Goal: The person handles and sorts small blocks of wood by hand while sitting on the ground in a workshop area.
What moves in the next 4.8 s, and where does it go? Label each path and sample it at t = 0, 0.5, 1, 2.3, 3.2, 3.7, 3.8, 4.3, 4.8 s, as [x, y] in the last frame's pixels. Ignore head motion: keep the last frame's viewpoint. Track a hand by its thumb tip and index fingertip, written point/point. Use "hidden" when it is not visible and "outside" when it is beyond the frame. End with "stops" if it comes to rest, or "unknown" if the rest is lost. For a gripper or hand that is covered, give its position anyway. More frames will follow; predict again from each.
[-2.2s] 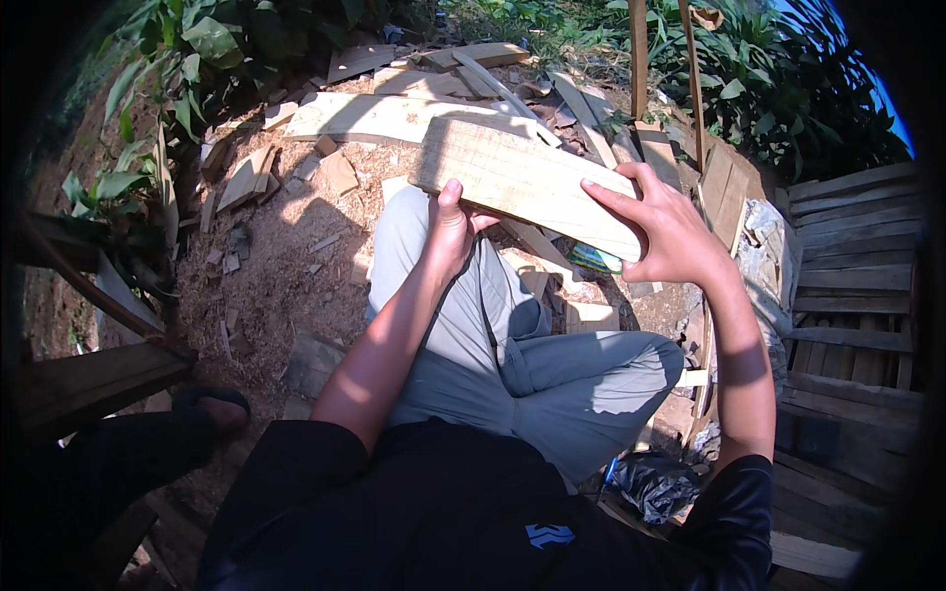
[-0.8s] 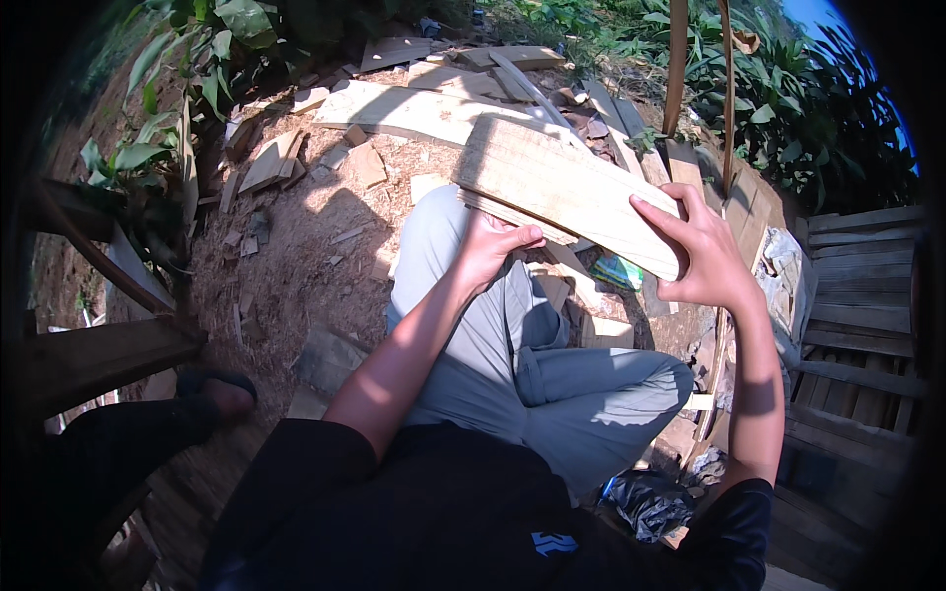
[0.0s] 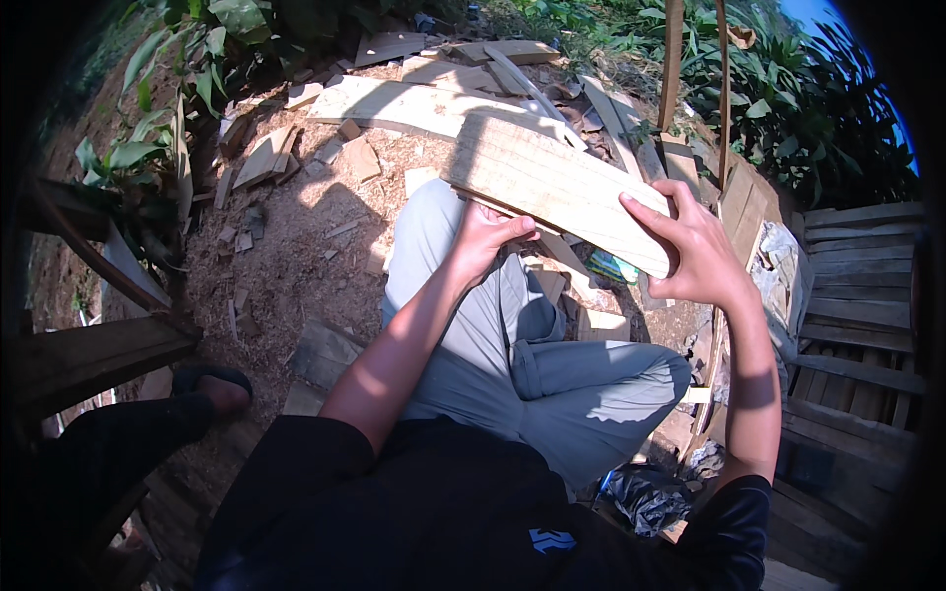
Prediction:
joined wooden plank assembly: [559, 189] [550, 202] [546, 276] [670, 248] [655, 233] [665, 197] [662, 183] [640, 135] [647, 144]
left hand: [527, 211]/[528, 188] [502, 202]/[515, 194] [503, 292]/[495, 263] [680, 296]/[661, 253] [671, 279]/[650, 246] [640, 175]/[622, 173] [632, 156]/[615, 165] [595, 100]/[581, 117] [605, 109]/[588, 127]
right hand: [663, 281]/[626, 200] [650, 291]/[620, 210] [647, 346]/[620, 281] [658, 290]/[705, 225] [648, 278]/[695, 202] [753, 275]/[760, 272] [727, 295]/[730, 296] [631, 232]/[624, 216] [630, 269]/[631, 258]

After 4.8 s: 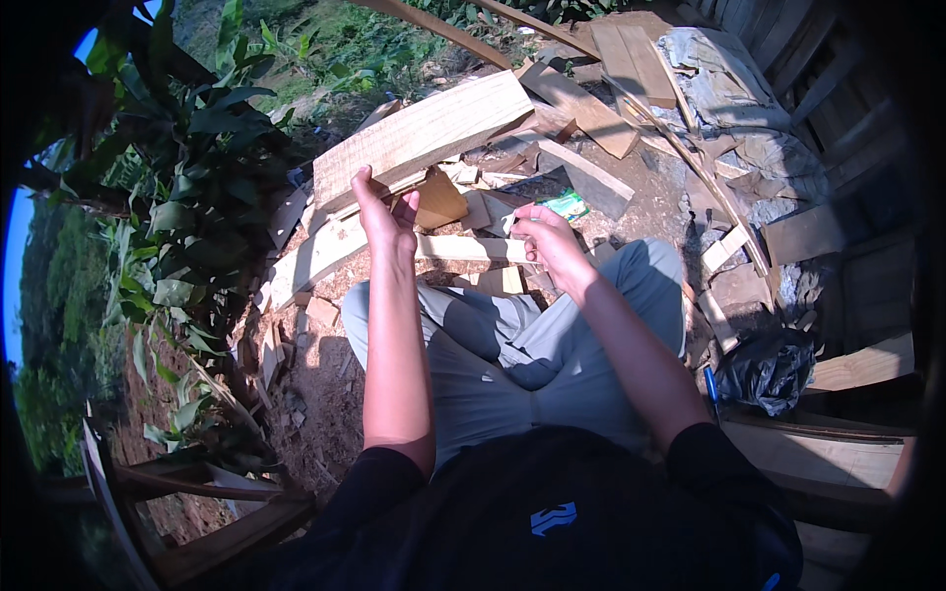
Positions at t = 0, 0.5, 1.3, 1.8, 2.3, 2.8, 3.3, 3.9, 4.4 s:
joined wooden plank assembly: [423, 140] [442, 148] [449, 154] [451, 151] [469, 114] [526, 139] [492, 174] [466, 174] [452, 180]
left hand: [362, 165]/[381, 178] [397, 163]/[410, 173] [398, 160]/[412, 171] [391, 159]/[405, 172] [415, 127]/[424, 144] [498, 143]/[495, 153] [551, 182]/[517, 181] [532, 184]/[500, 190] [462, 192]/[442, 189]
right hand: [517, 226]/[515, 215] [478, 181]/[424, 107] [488, 181]/[437, 120] [479, 183]/[436, 114] [646, 272]/[671, 256] [572, 196]/[570, 149] [518, 206]/[455, 158] [479, 201]/[443, 166] [465, 212]/[440, 111]

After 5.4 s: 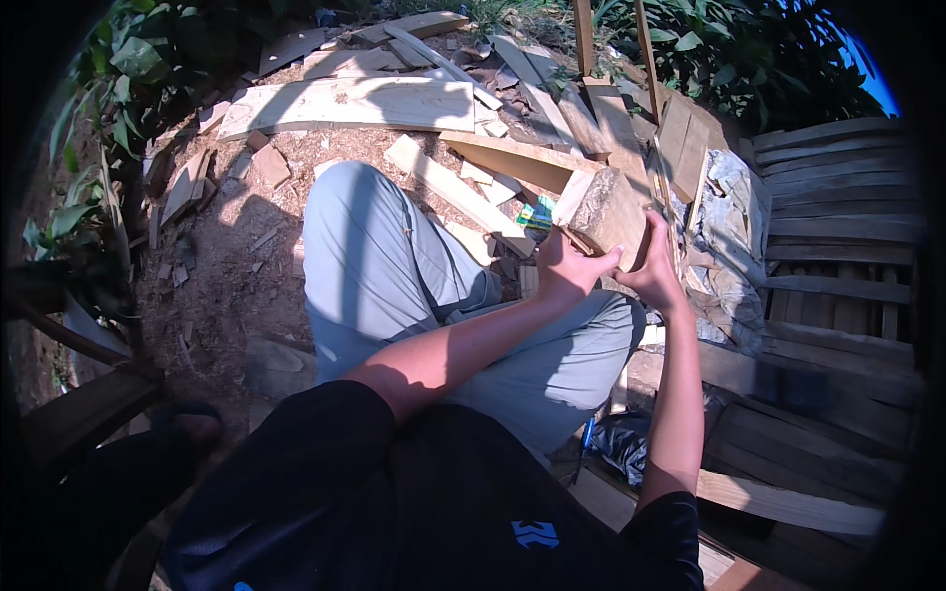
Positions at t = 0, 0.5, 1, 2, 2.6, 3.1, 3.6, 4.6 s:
joined wooden plank assembly: [603, 211] [594, 206] [565, 210] [449, 179] [443, 216] [448, 273] [449, 268] [447, 260]
left hand: [616, 249]/[590, 216] [611, 241]/[587, 221] [578, 245]/[558, 221] [453, 105]/[447, 100] [430, 162]/[424, 146] [421, 268]/[411, 236] [424, 273]/[420, 239] [410, 270]/[405, 235]
right hand: [617, 268]/[649, 208] [612, 261]/[643, 200] [589, 268]/[621, 205] [590, 475]/[592, 473] [518, 428]/[518, 434] [565, 440]/[567, 445] [523, 212]/[511, 206] [489, 233]/[486, 209]

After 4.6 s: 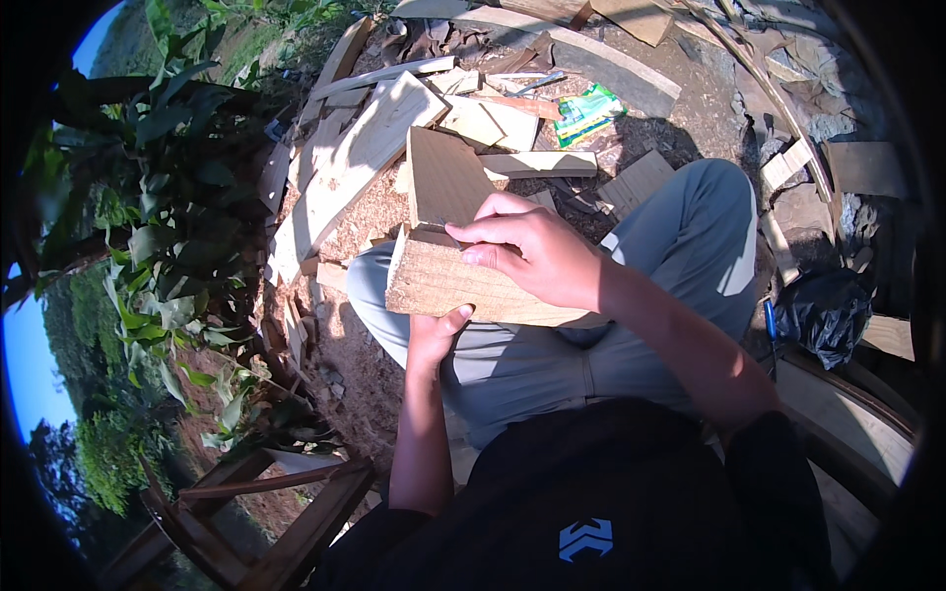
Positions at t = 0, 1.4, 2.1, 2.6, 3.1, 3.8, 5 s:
left hand: [466, 305]/[450, 269] [487, 301]/[463, 256] [484, 296]/[459, 244] stops
right hand: [478, 251]/[456, 232] [484, 250]/[475, 235] [479, 245]/[470, 227] [474, 255]/[467, 228] [474, 258]/[464, 231] stops

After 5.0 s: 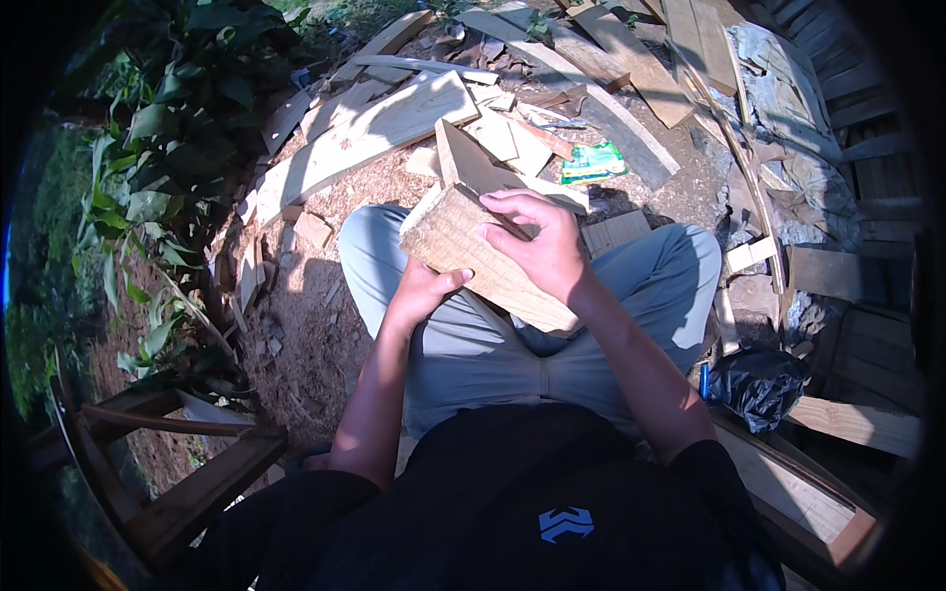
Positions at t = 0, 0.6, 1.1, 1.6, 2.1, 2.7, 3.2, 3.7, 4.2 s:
joined wooden plank assembly: [483, 257] [496, 258] [498, 263] [491, 254] [503, 240] [532, 223] [470, 240] [464, 237] [532, 230]
left hand: [469, 273]/[456, 231] [462, 268]/[451, 234] [450, 267]/[440, 232] [460, 261]/[443, 227] [492, 236]/[474, 212] [524, 197]/[493, 162] [415, 214]/[421, 198] [408, 213]/[416, 204] [516, 205]/[493, 171]
right hand: [486, 232]/[484, 202] [511, 209]/[485, 202] [492, 194]/[483, 187] [524, 280]/[553, 241] [526, 277]/[567, 245] [670, 225]/[658, 247] [756, 366]/[752, 367] [701, 329]/[708, 328] [700, 275]/[733, 252]

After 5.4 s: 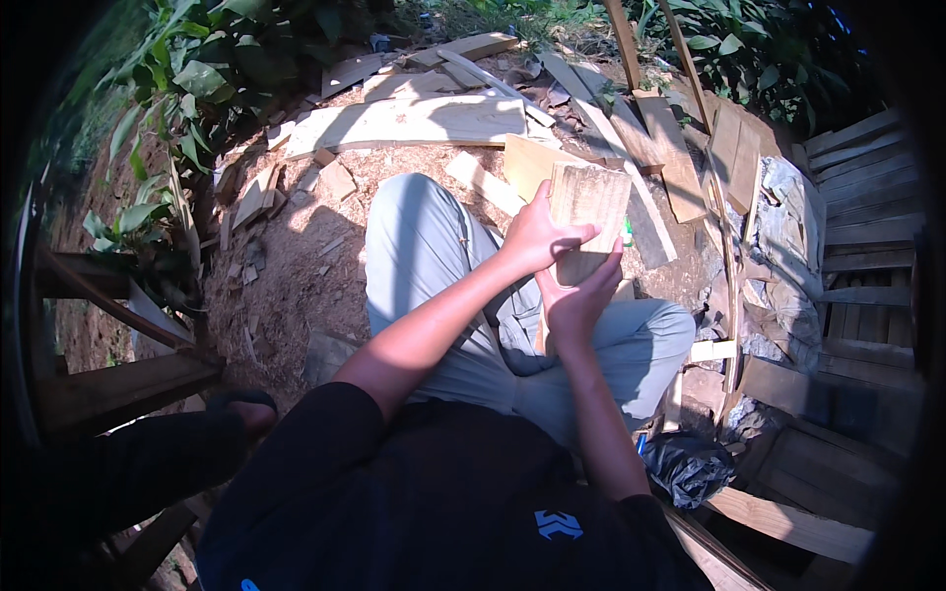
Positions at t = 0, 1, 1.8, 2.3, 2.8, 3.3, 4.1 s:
joined wooden plank assembly: [584, 222] [563, 227] [561, 230] [563, 227] [563, 226] [561, 226] [548, 249]
left hand: [595, 229]/[565, 188] [572, 235]/[551, 186] [568, 233]/[551, 188] [573, 233]/[554, 189] [571, 232]/[554, 190] [569, 232]/[553, 189] [553, 219]/[538, 185]
right hand: [542, 269]/[621, 241] [530, 275]/[605, 246] [529, 279]/[599, 246] [530, 275]/[601, 246] [530, 274]/[602, 245] [530, 275]/[601, 244] [560, 275]/[546, 268]

